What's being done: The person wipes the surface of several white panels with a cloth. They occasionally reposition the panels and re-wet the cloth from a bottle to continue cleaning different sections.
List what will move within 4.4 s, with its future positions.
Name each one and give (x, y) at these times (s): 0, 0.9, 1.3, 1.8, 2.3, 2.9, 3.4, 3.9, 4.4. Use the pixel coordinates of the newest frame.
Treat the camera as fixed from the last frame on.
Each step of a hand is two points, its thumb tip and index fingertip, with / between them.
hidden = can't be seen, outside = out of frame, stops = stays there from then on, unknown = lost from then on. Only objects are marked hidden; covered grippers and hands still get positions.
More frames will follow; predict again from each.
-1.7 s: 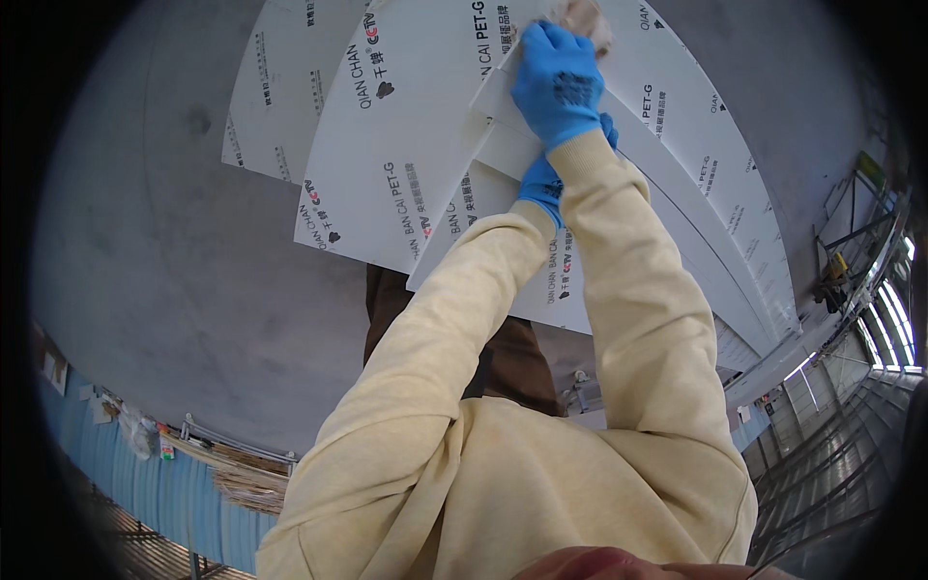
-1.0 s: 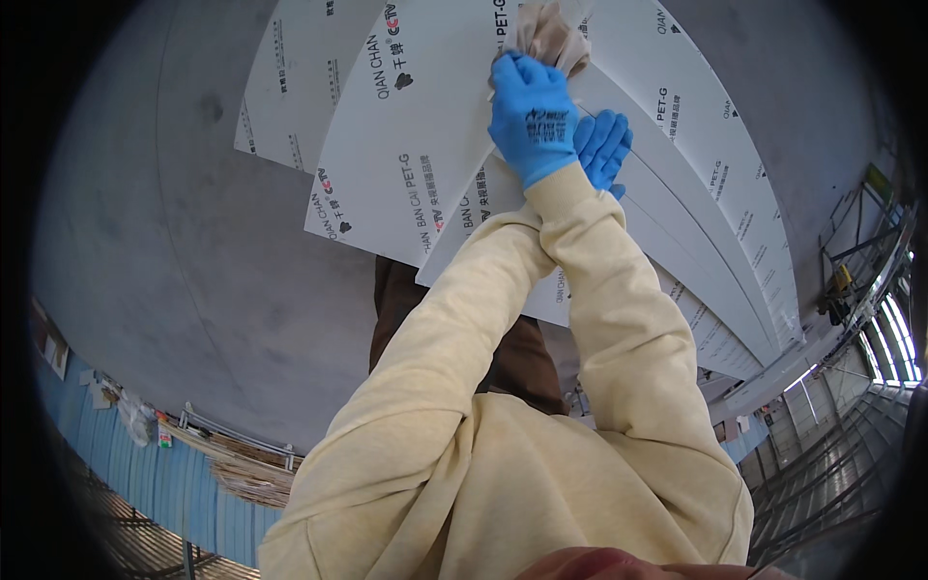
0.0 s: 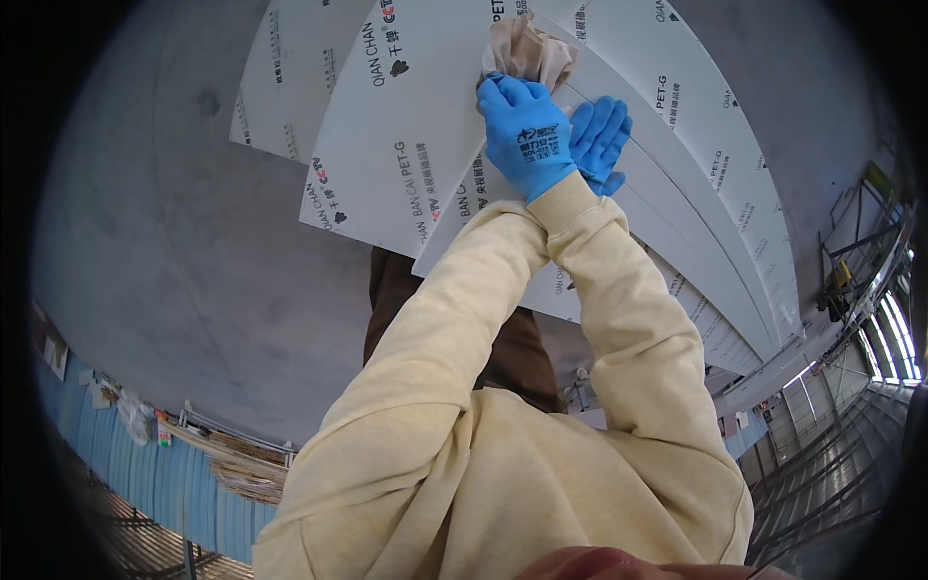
beige cloth: (528, 54) (613, 45) (620, 47) (585, 36) (550, 35) (708, 220) (387, 104) (344, 224) (338, 260)
left hand: (615, 169)/(624, 118) (607, 163)/(613, 128) (509, 65)/(504, 48) outside/(492, 9) outside/(488, 18) (386, 12)/(394, 27) (302, 11)/(330, 21) (272, 235)/(265, 214) (285, 204)/(344, 222)
right hand: (496, 109)/(483, 89) (575, 80)/(573, 60) (580, 83)/(583, 63) (556, 76)/(558, 61) (497, 75)/(504, 55) (706, 230)/(717, 219) (415, 106)/(411, 80) (356, 215)/(346, 186) (328, 296)/(314, 251)

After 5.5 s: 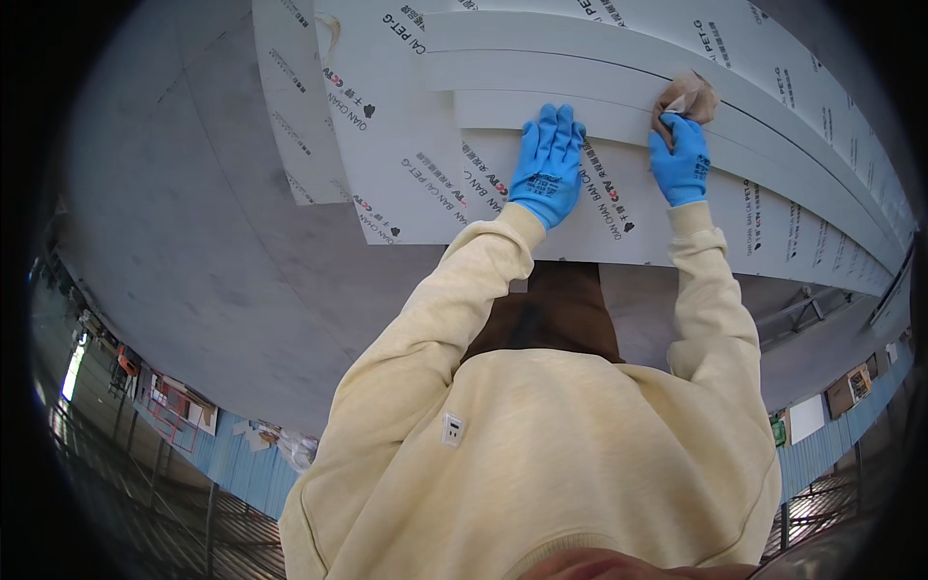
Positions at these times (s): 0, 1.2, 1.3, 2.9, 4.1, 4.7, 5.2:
beige cloth: (686, 101) (611, 74) (652, 98) (728, 386) (819, 387) (855, 366) (875, 343)
left hand: (578, 172)/(577, 126) (382, 76)/(418, 65) (383, 77)/(412, 67) (717, 388)/(726, 378) (814, 391)/(818, 383) (862, 367)/(857, 357) (884, 342)/(884, 327)
right hand: (653, 130)/(661, 113) (628, 94)/(632, 68) (657, 106)/(659, 81) (719, 398)/(719, 378) (816, 394)/(817, 381) (853, 371)/(853, 361) (875, 345)/(877, 332)

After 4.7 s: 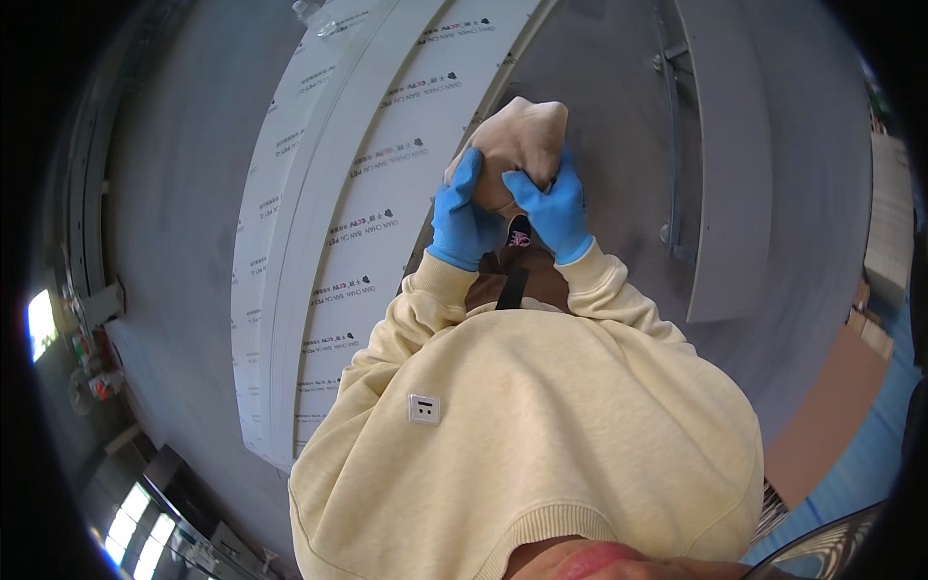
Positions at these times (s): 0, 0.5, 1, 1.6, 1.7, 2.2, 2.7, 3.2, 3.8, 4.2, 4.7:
beige cloth: (515, 148) (468, 64) (435, 17) outside (431, 1) (466, 1) outside (369, 61) (356, 310) (340, 392) (336, 457)
clear plastic bottle with white cap: (318, 20) (318, 20) (318, 20) (318, 20) (318, 20) (318, 20) (330, 22) (397, 96) (407, 365) (373, 435) (365, 483)
left hand: (470, 156)/(496, 143) (432, 50)/(433, 40) (408, 30)/(403, 32) outside/(421, 3) outside/(422, 6) (335, 20)/(288, 51) (335, 13)/(322, 20) (363, 80)/(394, 74) (367, 358)/(379, 330) (351, 430)/(345, 416) (346, 475)/(348, 467)
right hand: (506, 175)/(528, 136) (479, 53)/(457, 57) (436, 11)/(431, 12) outside/(420, 1) outside/(426, 4) outside outside (376, 46)/(362, 59) (350, 297)/(355, 302) (331, 387)/(339, 391) (330, 456)/(336, 455)

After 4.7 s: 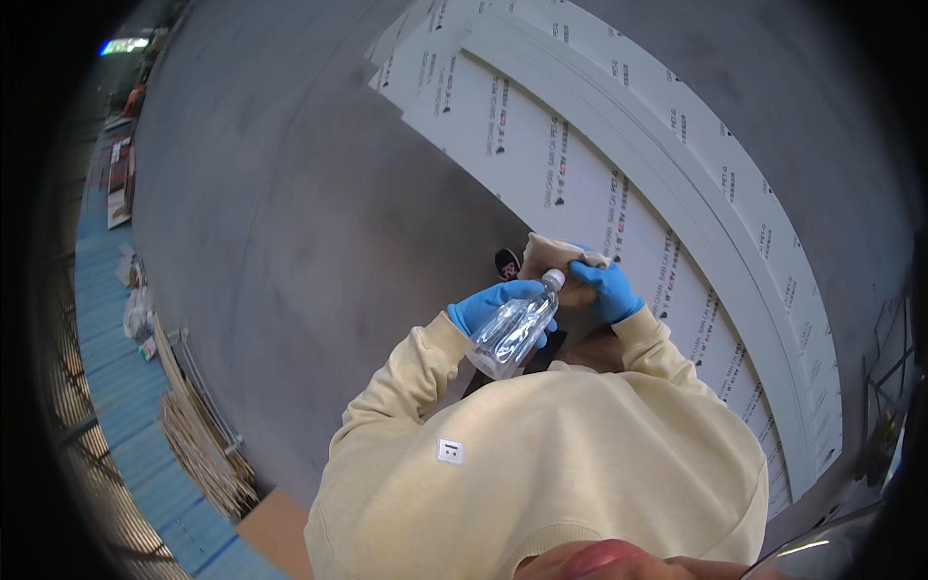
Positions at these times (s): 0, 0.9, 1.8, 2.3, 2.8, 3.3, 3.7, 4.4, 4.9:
beige cloth: (560, 265) (514, 78) (550, 64) (554, 77) (506, 40) (511, 43) (541, 70) (564, 83) (504, 32)
clear plastic bottle with white cap: (518, 328) (378, 45) (385, 28) stops
left hand: (536, 290)/(551, 303) (389, 43)/(377, 36) (398, 29)/(376, 24) (497, 91)/(500, 60) (497, 92)/(502, 68) (487, 78)/(495, 62) (501, 31)/(495, 20) (492, 27)/(495, 30) (488, 26)/(491, 28)
right hand: (575, 269)/(552, 251) (525, 76)/(527, 75) (545, 71)/(557, 57) (545, 90)/(551, 71) (507, 59)/(503, 35) (507, 61)/(503, 39) (539, 85)/(539, 63) (555, 94)/(564, 75) (493, 50)/(501, 30)

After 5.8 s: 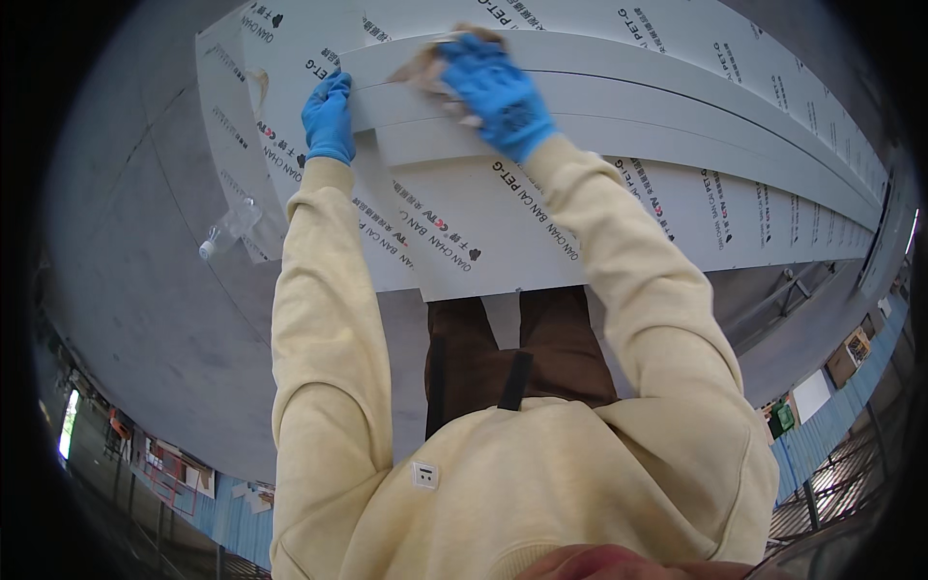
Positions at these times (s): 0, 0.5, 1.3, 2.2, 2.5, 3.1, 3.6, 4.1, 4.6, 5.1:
beige cloth: (447, 68) (397, 74) (535, 98) (394, 147) (422, 157) (433, 157) (421, 150) (435, 52) (356, 73) (355, 91)
left hand: (342, 77)/(340, 69) (345, 75)/(347, 66) (604, 169)/(599, 135) (605, 159)/(606, 123) (625, 170)/(618, 125) (619, 167)/(616, 124) (610, 161)/(608, 117) (582, 123)/(579, 94) (538, 102)/(531, 60) (565, 106)/(550, 62)
right hand: (461, 105)/(447, 64) (409, 110)/(388, 74) (568, 121)/(546, 92) (439, 169)/(399, 160) (454, 177)/(416, 173) (463, 177)/(428, 168) (448, 172)/(419, 165) (449, 76)/(427, 42) (377, 85)/(345, 73) (382, 106)/(350, 96)

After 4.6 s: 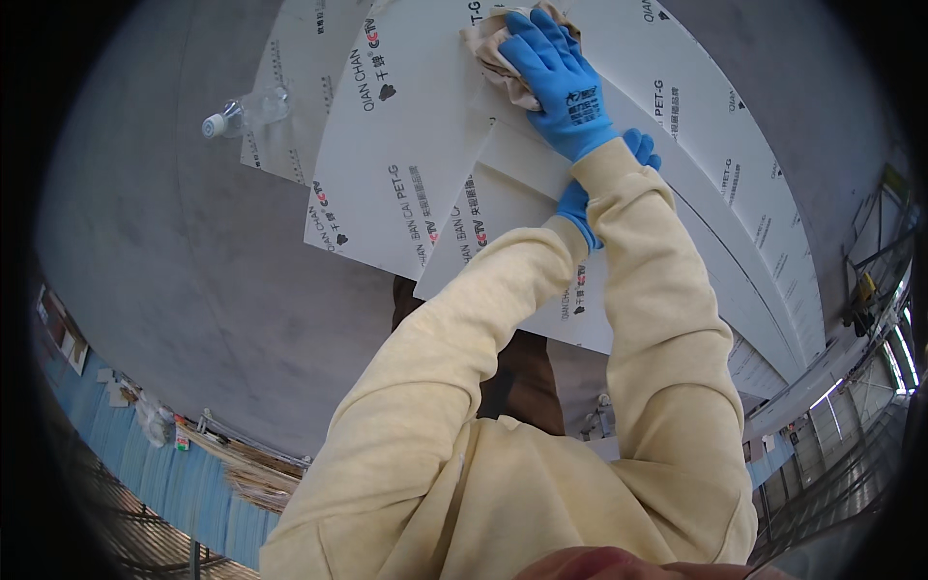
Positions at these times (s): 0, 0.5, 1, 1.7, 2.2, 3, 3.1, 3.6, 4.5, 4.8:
beige cloth: (510, 52) (495, 67) (481, 94) (500, 132) (484, 133) (469, 219) (463, 194) outside (461, 64) hidden
left hand: (617, 178)/(640, 146) (635, 196)/(650, 156) (634, 199)/(647, 155) (636, 205)/(647, 157) (641, 209)/(651, 156) (443, 180)/(468, 161) (458, 171)/(473, 153) outside (455, 80)/(452, 61) (318, 335)/(322, 328)
right hand: (517, 77)/(505, 46) (505, 98)/(491, 69) (488, 129)/(469, 104) (508, 164)/(491, 139) (486, 163)/(469, 138) (490, 187)/(481, 177) (485, 176)/(492, 155) (519, 153)/(552, 111) stops

